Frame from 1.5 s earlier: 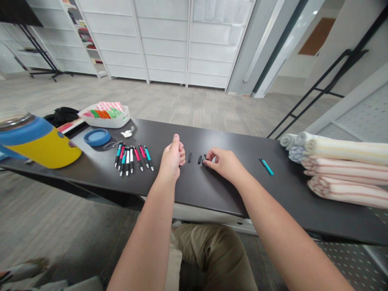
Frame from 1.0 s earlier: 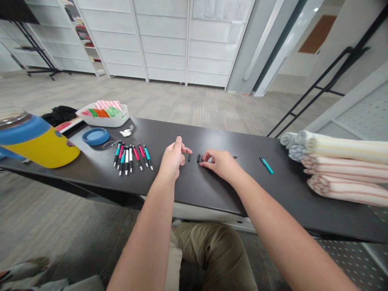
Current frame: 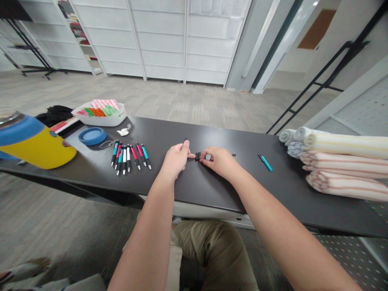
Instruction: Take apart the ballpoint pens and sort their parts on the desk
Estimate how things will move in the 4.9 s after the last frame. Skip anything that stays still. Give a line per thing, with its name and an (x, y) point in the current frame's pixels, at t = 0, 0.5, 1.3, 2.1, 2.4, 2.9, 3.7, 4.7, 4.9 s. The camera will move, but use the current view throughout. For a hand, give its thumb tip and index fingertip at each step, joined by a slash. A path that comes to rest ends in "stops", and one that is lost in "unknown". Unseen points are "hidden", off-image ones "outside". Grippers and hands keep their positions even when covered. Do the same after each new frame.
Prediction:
red pen barrel: hidden (198, 154) (193, 154) (193, 157) (195, 156) (195, 156) (196, 156) (185, 152) (181, 146)
white ink refill: hidden hidden hidden hidden hidden hidden hidden (195, 147) (187, 139)
left hand: (190, 141)/(189, 153) (203, 155)/(203, 154) (199, 155)/(197, 159) (196, 158)/(197, 159) (197, 158)/(197, 158) (198, 158)/(197, 159) (198, 158)/(197, 160) (191, 151)/(193, 152) (185, 146)/(187, 146)
right hand: (202, 161)/(202, 161) (209, 145)/(210, 158) (204, 152)/(202, 156) (201, 157)/(201, 157) (201, 156)/(201, 159) (202, 156)/(200, 157) (202, 156)/(202, 158) (209, 149)/(207, 147) (209, 149)/(206, 145)

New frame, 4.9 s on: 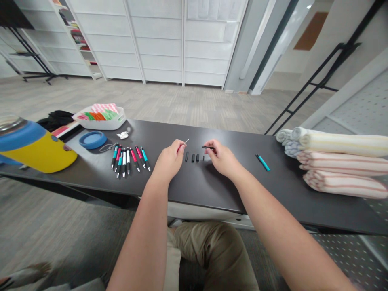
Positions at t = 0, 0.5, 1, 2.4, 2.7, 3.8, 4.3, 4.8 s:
red pen barrel: (179, 148) (172, 146) (172, 147) (178, 153) (179, 154) (180, 160) (173, 154) (176, 153)
black plastic pen front tube: (207, 147) (198, 152) (199, 151) (192, 150) (193, 149) (196, 148) (191, 153) (188, 156)
white ink refill: (186, 141) (177, 138) (177, 139) (181, 138) (181, 139) (183, 140) (172, 138) (176, 138)
left hand: (183, 147)/(186, 147) (177, 144)/(179, 144) (177, 145)/(180, 146) (182, 143)/(185, 145) (183, 143)/(186, 145) (186, 142)/(188, 146) (176, 140)/(177, 143) (179, 142)/(181, 144)
right hand: (207, 151)/(204, 146) (198, 155)/(193, 154) (198, 154)/(193, 151) (191, 160)/(190, 153) (192, 158)/(193, 152) (195, 155)/(193, 153) (190, 161)/(189, 148) (187, 162)/(186, 149)

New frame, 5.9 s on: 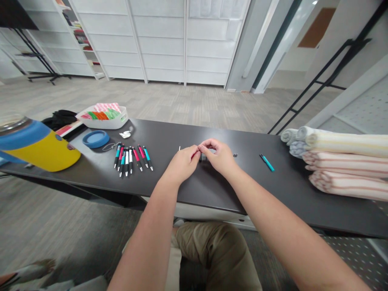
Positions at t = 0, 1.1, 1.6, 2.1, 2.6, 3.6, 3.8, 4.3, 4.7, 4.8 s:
red pen barrel: (193, 155) (186, 151) stops
left hand: (199, 152)/(201, 157) (191, 148)/(193, 150) stops
right hand: (200, 147)/(200, 148) (212, 155)/(210, 155) (211, 161)/(209, 159) (211, 157)/(213, 159) (211, 152)/(214, 156) (205, 161)/(207, 155) (205, 161)/(206, 155) stops

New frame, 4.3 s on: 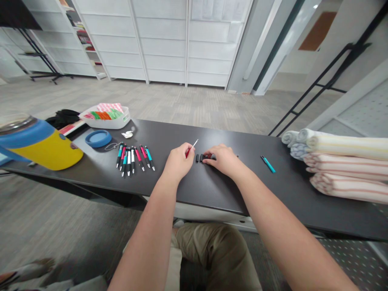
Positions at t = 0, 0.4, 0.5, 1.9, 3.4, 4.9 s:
red pen barrel: (188, 153) (188, 153) (188, 152) (190, 153) (162, 145) (194, 146)
white ink refill: (195, 143) (195, 143) (195, 143) (198, 146) (183, 152) (183, 152)
left hand: (194, 150)/(195, 153) (194, 150)/(195, 153) (194, 150)/(195, 153) (197, 152)/(198, 154) (168, 145)/(171, 145) (186, 139)/(185, 142)
right hand: (204, 161)/(204, 156) (204, 159)/(204, 157) (205, 160)/(205, 158) (209, 154)/(208, 150) (183, 168)/(183, 168) (198, 152)/(197, 146)

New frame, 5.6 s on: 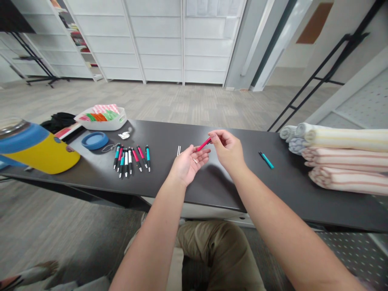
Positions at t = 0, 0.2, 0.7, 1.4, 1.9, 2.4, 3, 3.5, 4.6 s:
red pen barrel: (204, 145) (205, 144) (199, 151) (203, 157) (221, 147) (244, 161) (254, 159) (264, 157) hidden
left hand: (194, 146)/(202, 147) (192, 147)/(197, 148) (193, 147)/(196, 147) (182, 139)/(195, 141) (180, 137)/(192, 141) (179, 137)/(188, 143) (167, 137)/(174, 142) (170, 137)/(175, 143) (237, 196)/(228, 198)
right hand: (211, 134)/(208, 136) (212, 134)/(209, 136) (203, 144)/(201, 144) (193, 160)/(193, 159) (207, 144)/(206, 143) (232, 160)/(233, 161) (226, 160)/(229, 159) (268, 148)/(260, 148) unknown

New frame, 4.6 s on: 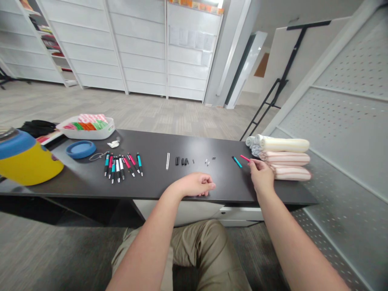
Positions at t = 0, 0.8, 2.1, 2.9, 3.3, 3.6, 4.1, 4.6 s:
red pen barrel: hidden (246, 166) (240, 161) stops

